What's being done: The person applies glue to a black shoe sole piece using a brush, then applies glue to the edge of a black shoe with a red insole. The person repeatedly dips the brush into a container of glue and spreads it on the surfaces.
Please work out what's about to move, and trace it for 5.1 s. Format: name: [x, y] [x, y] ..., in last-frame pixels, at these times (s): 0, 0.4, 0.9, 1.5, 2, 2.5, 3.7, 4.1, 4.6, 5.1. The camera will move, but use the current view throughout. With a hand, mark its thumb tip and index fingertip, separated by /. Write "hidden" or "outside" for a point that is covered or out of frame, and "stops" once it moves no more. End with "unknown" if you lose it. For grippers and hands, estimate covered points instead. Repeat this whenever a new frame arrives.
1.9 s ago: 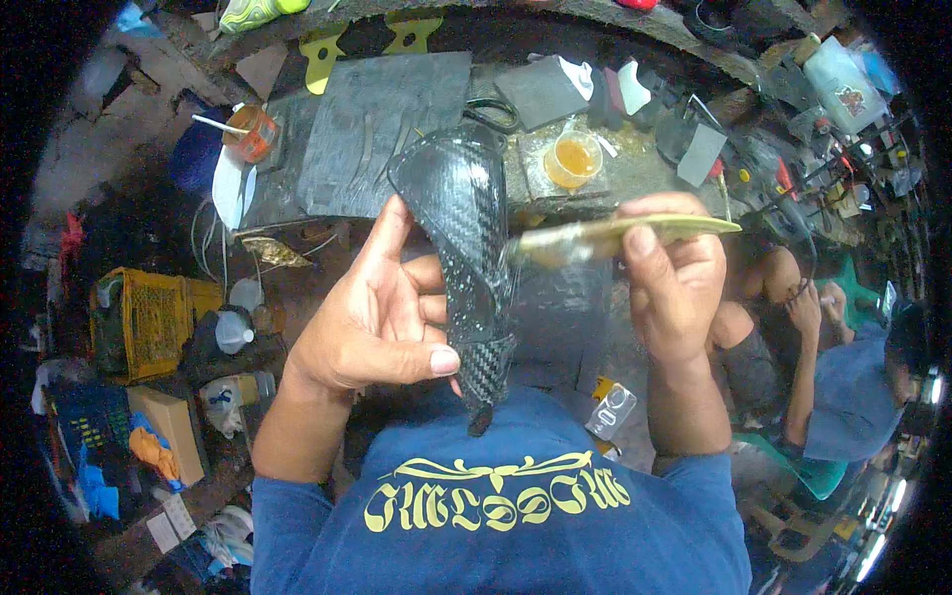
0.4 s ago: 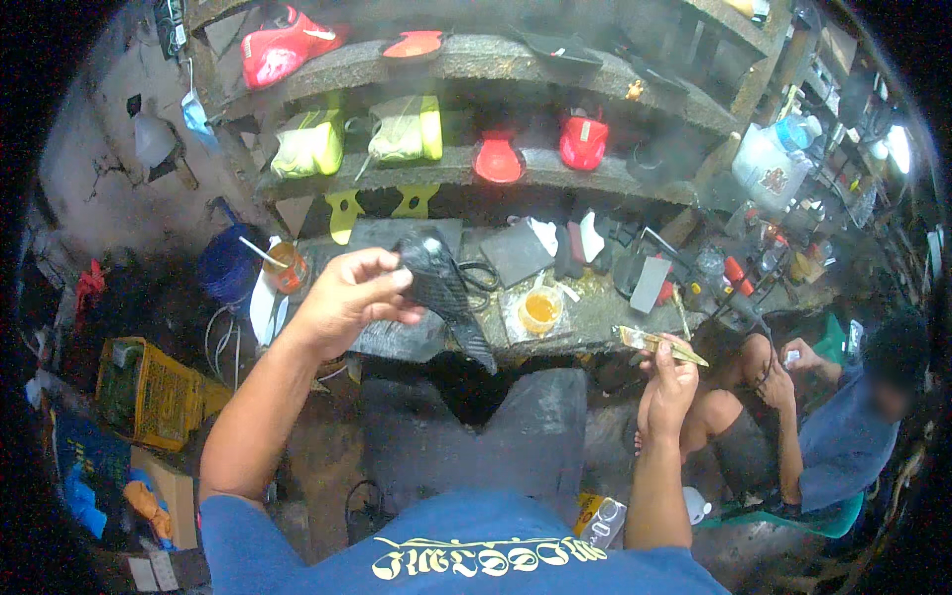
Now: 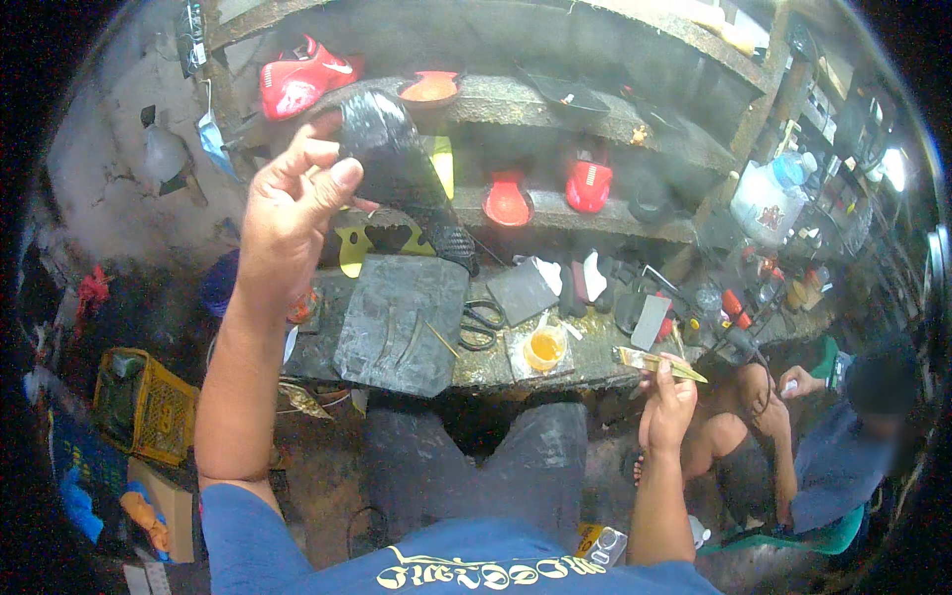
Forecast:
glue brush with yellow-green handle: [659, 364] [600, 311] [503, 138] [636, 416] [624, 403] [631, 437] [650, 431] [669, 448] [574, 436] [581, 391]
black carbon-pattern heel piece, wide: [399, 164] [265, 137] [284, 35] [431, 19] [444, 67] stops
black sole with red insole: [428, 86] [428, 86] [472, 74] [581, 328] [548, 323] [585, 332] [613, 334] [638, 321] [464, 324] [375, 377]
red shoe upper with white logo: [302, 80] [302, 80] [302, 80] [302, 80] [302, 80] [301, 73] outside outside stops
left hand: [345, 167]/[348, 155] [173, 183]/[168, 148] [210, 73]/[206, 50] [446, 24]/[425, 22] [460, 87]/[446, 88] [304, 91]/[244, 69] outside [466, 118]/[441, 84] [428, 341]/[455, 291] [303, 356]/[396, 320]
right hand: [668, 363]/[660, 355] [599, 285]/[584, 280] [511, 86]/[501, 95] [629, 396]/[612, 383] [611, 390]/[591, 381] [628, 415]/[610, 400] [650, 410]/[636, 394] [674, 431]/[657, 394] [564, 418]/[528, 403] [606, 363]/[586, 343]

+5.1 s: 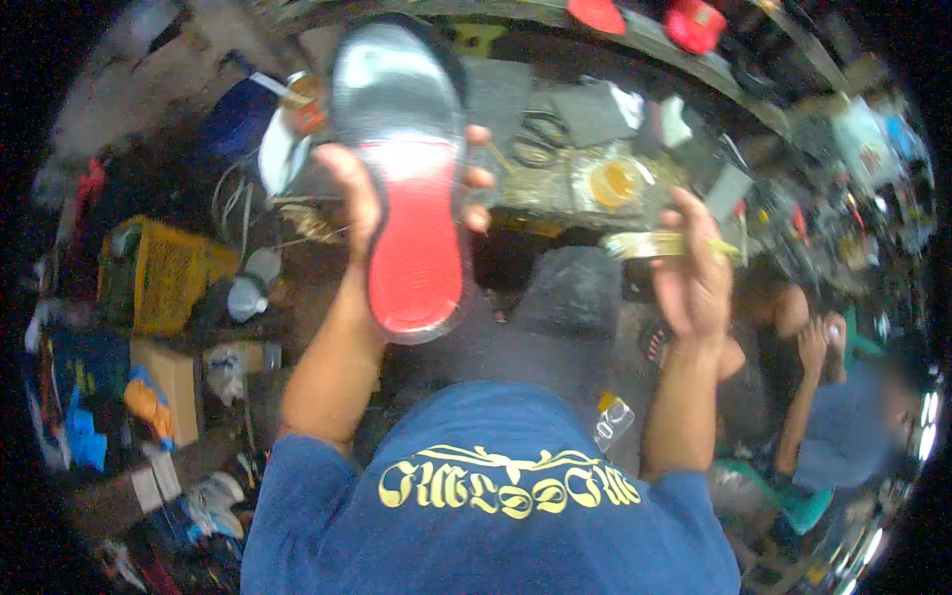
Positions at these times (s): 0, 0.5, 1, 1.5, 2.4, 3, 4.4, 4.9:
glue brush with yellow-green handle: [665, 245] [679, 235] [710, 257] [707, 275] [742, 120] [746, 141] [631, 314] [643, 282]
black sole with red insole: [406, 181] [390, 170] outside [538, 93] [605, 15] stops
black carbon-pattern U-shaped heel piece: [754, 71] [754, 71] [754, 71] [754, 71] [754, 71] [769, 90] [541, 273] [563, 275]
right hand: [704, 221]/[680, 190] [693, 235]/[693, 216] [724, 260]/[721, 242] [725, 278]/[722, 263] [758, 80]/[742, 100] [778, 103]/[757, 111] [613, 270]/[591, 291] [610, 260]/[589, 280]

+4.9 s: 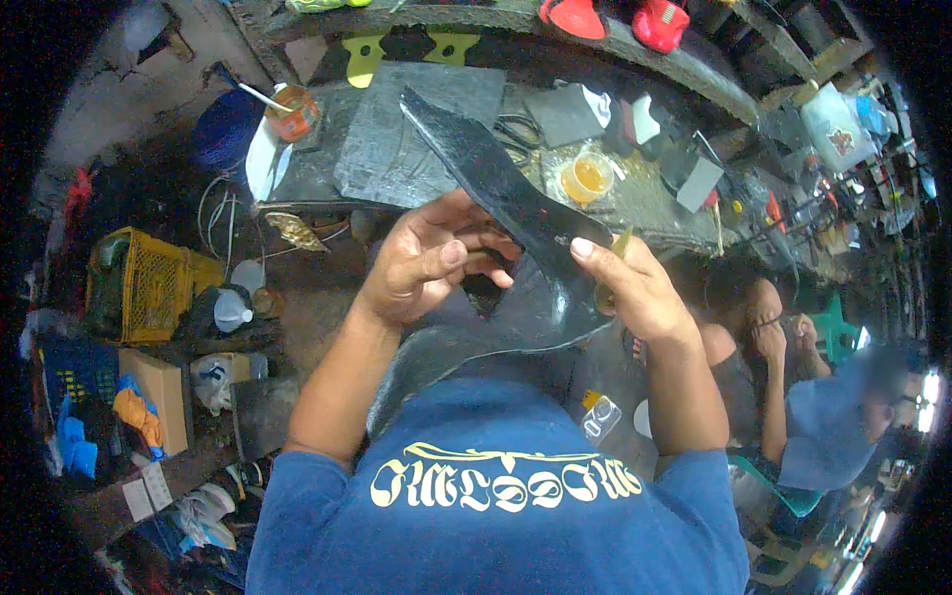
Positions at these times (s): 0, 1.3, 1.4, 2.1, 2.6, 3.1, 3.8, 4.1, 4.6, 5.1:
glue brush with yellow-green handle: [614, 265] [621, 357] [593, 370] [667, 199] [613, 165] [634, 172] [649, 220] stops
black carbon-pattern U-shaped heel piece: [533, 253] [509, 331] [541, 287] [498, 216] [461, 266] [456, 280] [483, 300] [486, 311] stops
left hand: [456, 245]/[489, 198] [423, 245]/[510, 272] [446, 230]/[524, 263] [481, 243]/[489, 220] [443, 255]/[445, 224] [450, 234]/[452, 200] [489, 278]/[500, 220] [495, 291]/[510, 229] [493, 301]/[514, 241] [497, 301]/[514, 241]
right hand: [580, 244]/[562, 267] [581, 344]/[544, 297] [581, 341]/[537, 309] [663, 203]/[665, 184] [611, 168]/[615, 159] [639, 165]/[635, 165] [660, 219]/[658, 200] [640, 236]/[646, 212] [632, 239]/[640, 211] [628, 236]/[633, 211]

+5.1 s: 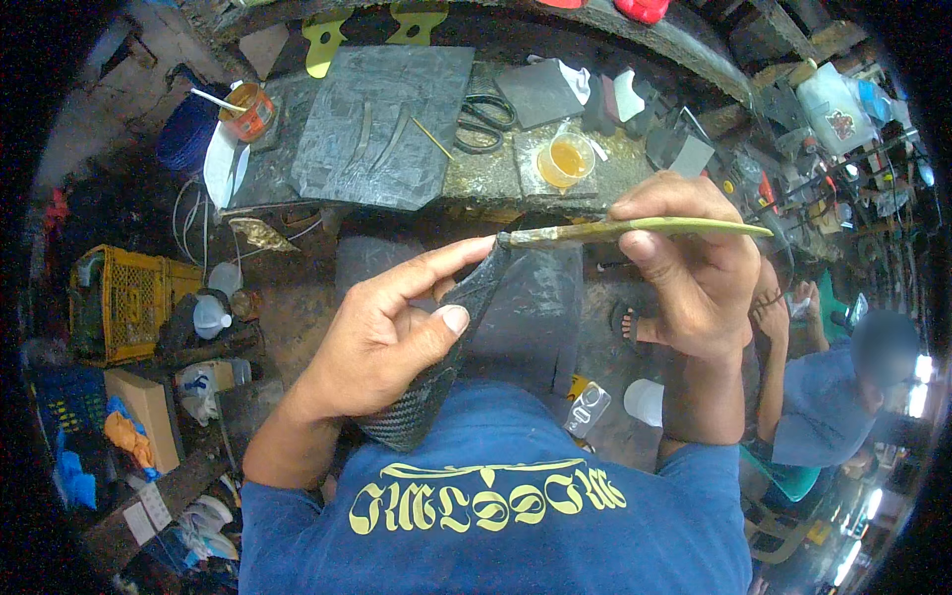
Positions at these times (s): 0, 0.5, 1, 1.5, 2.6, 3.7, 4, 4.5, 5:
glue brush with yellow-green handle: [632, 228] [637, 229] [640, 222] [637, 230] [632, 233] [612, 278] [620, 253] [600, 208] [598, 210]
black carbon-pattern U-shaped heel piece: [443, 350] [444, 345] [447, 346] [447, 340] [453, 328] [446, 317] [449, 319] [441, 323] [443, 325]
left hand: [462, 317]/[479, 245] [457, 302]/[476, 250] [461, 310]/[478, 253] [460, 304]/[474, 247] [448, 280]/[466, 236] [434, 256]/[459, 216] [437, 257]/[464, 217] [422, 253]/[468, 226] [431, 255]/[449, 220]
right hand: [613, 241]/[619, 209] [616, 240]/[621, 209] [619, 234]/[630, 200] [613, 243]/[622, 207] [609, 245]/[618, 211] [585, 290]/[590, 261] [593, 272]/[605, 235] [616, 218]/[612, 194] [615, 215]/[613, 191]

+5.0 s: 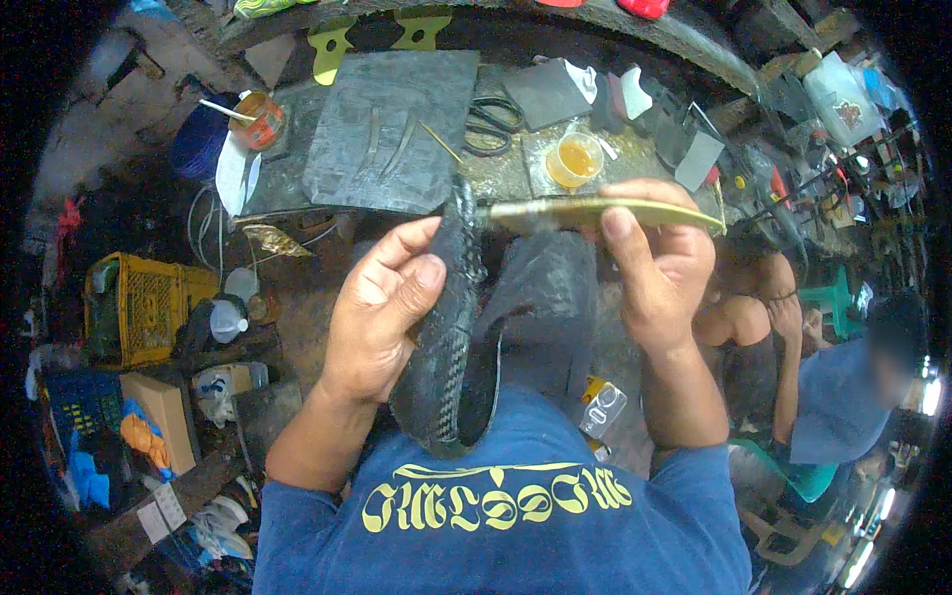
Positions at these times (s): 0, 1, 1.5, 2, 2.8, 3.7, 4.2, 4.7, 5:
glue brush with yellow-green handle: [602, 210] [616, 138] [636, 151] [583, 264] [569, 295] [593, 267] [587, 260] [614, 184] [629, 183]
black carbon-pattern U-shaped heel piece: [451, 327] [423, 288] [412, 263] [424, 272] [428, 283] [437, 297] [436, 285] [470, 245] [459, 228]
left hand: [437, 259]/[455, 224] [407, 303]/[413, 276] [382, 263]/[405, 247] [396, 265]/[424, 250] [398, 285]/[425, 268] [403, 303]/[434, 283] [406, 288]/[436, 269] [449, 235]/[465, 221] [432, 224]/[455, 208]
right hand: [620, 215]/[617, 190] [614, 147]/[618, 141] [630, 153]/[626, 148] [598, 269]/[599, 246] [559, 315]/[550, 281] [574, 282]/[582, 253] [572, 276]/[581, 246] [631, 182]/[620, 158] [656, 185]/[643, 159]

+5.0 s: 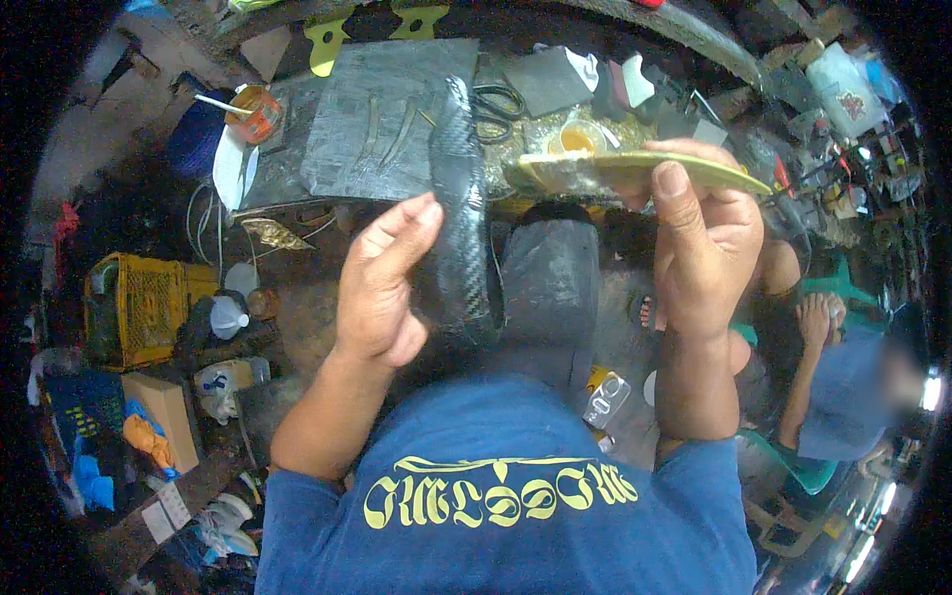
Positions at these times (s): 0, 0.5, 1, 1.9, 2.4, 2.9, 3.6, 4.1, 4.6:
glue brush with yellow-green handle: [637, 168] [663, 119] [621, 121] [640, 135] [637, 143] [633, 142] [647, 145] [596, 241] [574, 251]
black carbon-pattern U-shaped heel piece: [461, 216] [391, 203] [381, 178] [328, 302] [277, 238] [248, 257] [416, 216] [433, 222] [448, 226]
left hand: [434, 212]/[457, 196] [339, 181]/[366, 151] [347, 200]/[351, 159] [226, 273]/[220, 203] [181, 236]/[176, 190] [150, 245]/[139, 213] [382, 245]/[392, 207] [402, 259]/[415, 215] [416, 282]/[426, 231]
right hand: [664, 169]/[649, 144] [661, 115]/[657, 111] [619, 126]/[622, 119] [642, 140]/[638, 139] [643, 141]/[639, 137] [645, 135]/[638, 132] [650, 147]/[642, 140] [623, 238]/[616, 206] [598, 259]/[600, 223]

